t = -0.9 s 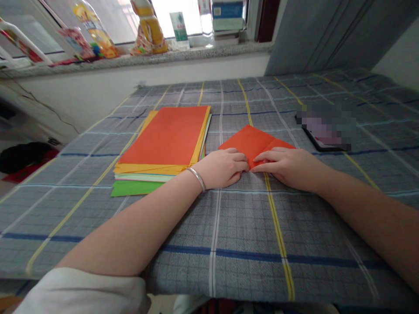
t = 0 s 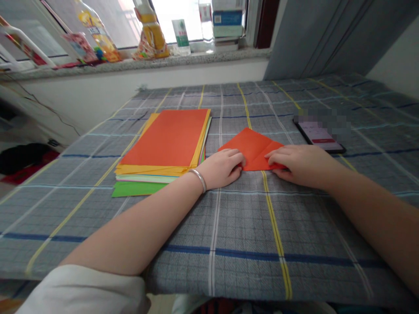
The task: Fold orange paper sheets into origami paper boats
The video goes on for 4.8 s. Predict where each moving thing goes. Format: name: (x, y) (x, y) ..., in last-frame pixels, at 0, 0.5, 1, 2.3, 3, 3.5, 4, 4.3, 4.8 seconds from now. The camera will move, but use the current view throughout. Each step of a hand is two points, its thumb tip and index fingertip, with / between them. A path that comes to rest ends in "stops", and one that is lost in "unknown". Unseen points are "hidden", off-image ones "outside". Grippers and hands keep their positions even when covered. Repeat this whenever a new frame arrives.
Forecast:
orange folded paper sheet: (255, 151) (256, 143) (266, 110) (258, 157) stops
left hand: (240, 168)/(243, 168) (244, 156)/(238, 158) (242, 140)/(239, 147) (245, 170)/(247, 154) (247, 177)/(254, 160) (245, 176)/(253, 158) (251, 177)/(254, 158) (251, 177)/(255, 157) (250, 176)/(257, 163)

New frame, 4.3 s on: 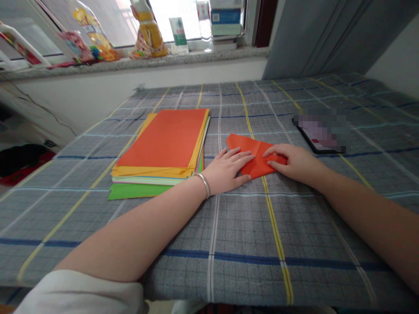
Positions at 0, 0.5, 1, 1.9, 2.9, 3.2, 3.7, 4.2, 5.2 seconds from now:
right hand: (270, 162)/(264, 159) (267, 160)/(259, 157) (268, 160)/(260, 158) (268, 160)/(260, 158) (268, 161)/(261, 158) (262, 173)/(260, 176) (263, 179)/(255, 181) (270, 176)/(268, 182) (287, 167)/(296, 175)

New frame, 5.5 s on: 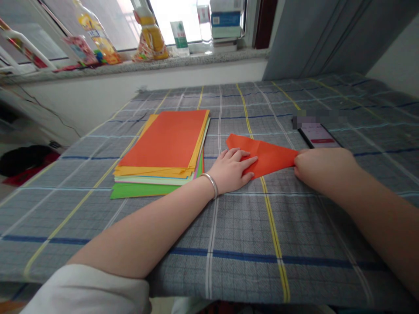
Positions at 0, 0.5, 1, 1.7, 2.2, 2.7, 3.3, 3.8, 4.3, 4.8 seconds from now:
orange folded paper sheet: (259, 155) (258, 155) (256, 150) (253, 151) (250, 151) (254, 150) (260, 137) (258, 146) stops
left hand: (253, 174)/(256, 159) (252, 174)/(256, 159) (257, 169)/(252, 169) (251, 166)/(245, 170) (241, 164)/(239, 167) (252, 169)/(249, 166) (240, 160)/(248, 161) (252, 165)/(250, 164) (251, 166)/(249, 165) (244, 163)/(243, 162)
right hand: (299, 165)/(303, 173) (273, 167)/(271, 170) (263, 167)/(266, 171) (266, 164)/(265, 168) (287, 151)/(282, 152) (267, 161)/(267, 165) (270, 158)/(269, 162) (262, 162)/(266, 166) (256, 165)/(263, 170) (261, 165)/(267, 170)

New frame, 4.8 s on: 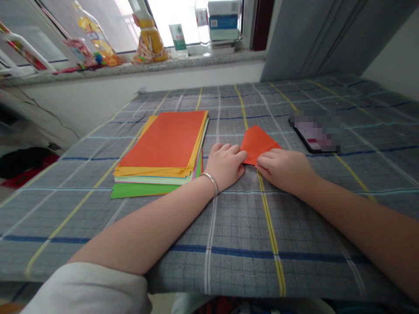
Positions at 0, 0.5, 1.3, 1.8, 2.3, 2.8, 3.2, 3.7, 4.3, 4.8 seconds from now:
orange folded paper sheet: (257, 146) (258, 145) (259, 146) (260, 146) (261, 151) (269, 155) (270, 156) (262, 157) (257, 153) (255, 157)
left hand: (241, 163)/(240, 162) (243, 162)/(241, 162) (238, 162)/(238, 161) (241, 158)/(239, 159) (230, 159)/(234, 153) (237, 161)/(234, 158) (249, 166)/(250, 154) (249, 170)/(252, 164) (247, 181)/(259, 170) (251, 178)/(248, 171)
right hand: (259, 164)/(265, 169) (260, 163)/(265, 169) (263, 163)/(268, 170) (264, 162)/(269, 169) (265, 159)/(268, 151) (272, 151)/(281, 129) (273, 150)/(288, 136) (275, 163)/(265, 151) (268, 162)/(258, 160) (265, 173)/(258, 167)

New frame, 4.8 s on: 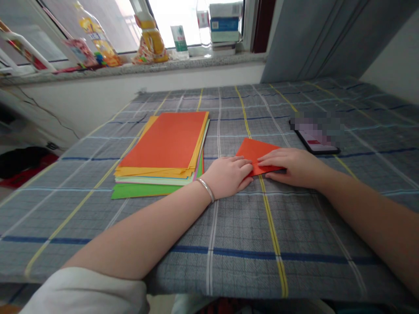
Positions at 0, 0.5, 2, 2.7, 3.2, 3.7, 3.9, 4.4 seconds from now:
left hand: (252, 179)/(249, 173) (237, 175)/(235, 171) (241, 169)/(240, 168) (232, 160)/(231, 161) (236, 165)/(233, 159) (235, 163)/(231, 162) (233, 162)/(233, 152) (229, 160)/(233, 151)
right hand: (266, 174)/(258, 168) (272, 170)/(269, 173) (264, 174)/(253, 168) (280, 156)/(278, 157) (269, 161)/(262, 147) (255, 161)/(260, 166) (255, 161)/(262, 162) (256, 157)/(262, 156)

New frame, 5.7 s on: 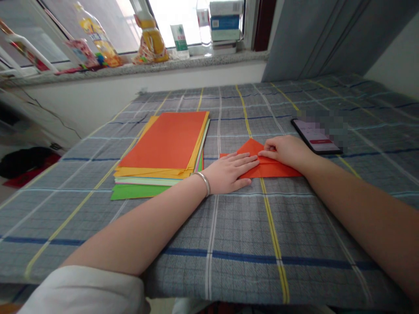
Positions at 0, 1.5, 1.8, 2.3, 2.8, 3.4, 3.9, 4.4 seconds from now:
left hand: (251, 181)/(260, 164) (256, 188)/(257, 161) (256, 189)/(258, 164) (256, 187)/(258, 166) (255, 187)/(259, 164) (254, 177)/(257, 165) (229, 169)/(228, 173) (217, 160)/(214, 166)
right hand: (260, 152)/(267, 154) (269, 167)/(260, 169) (271, 166)/(262, 169) (290, 165)/(287, 172) unknown

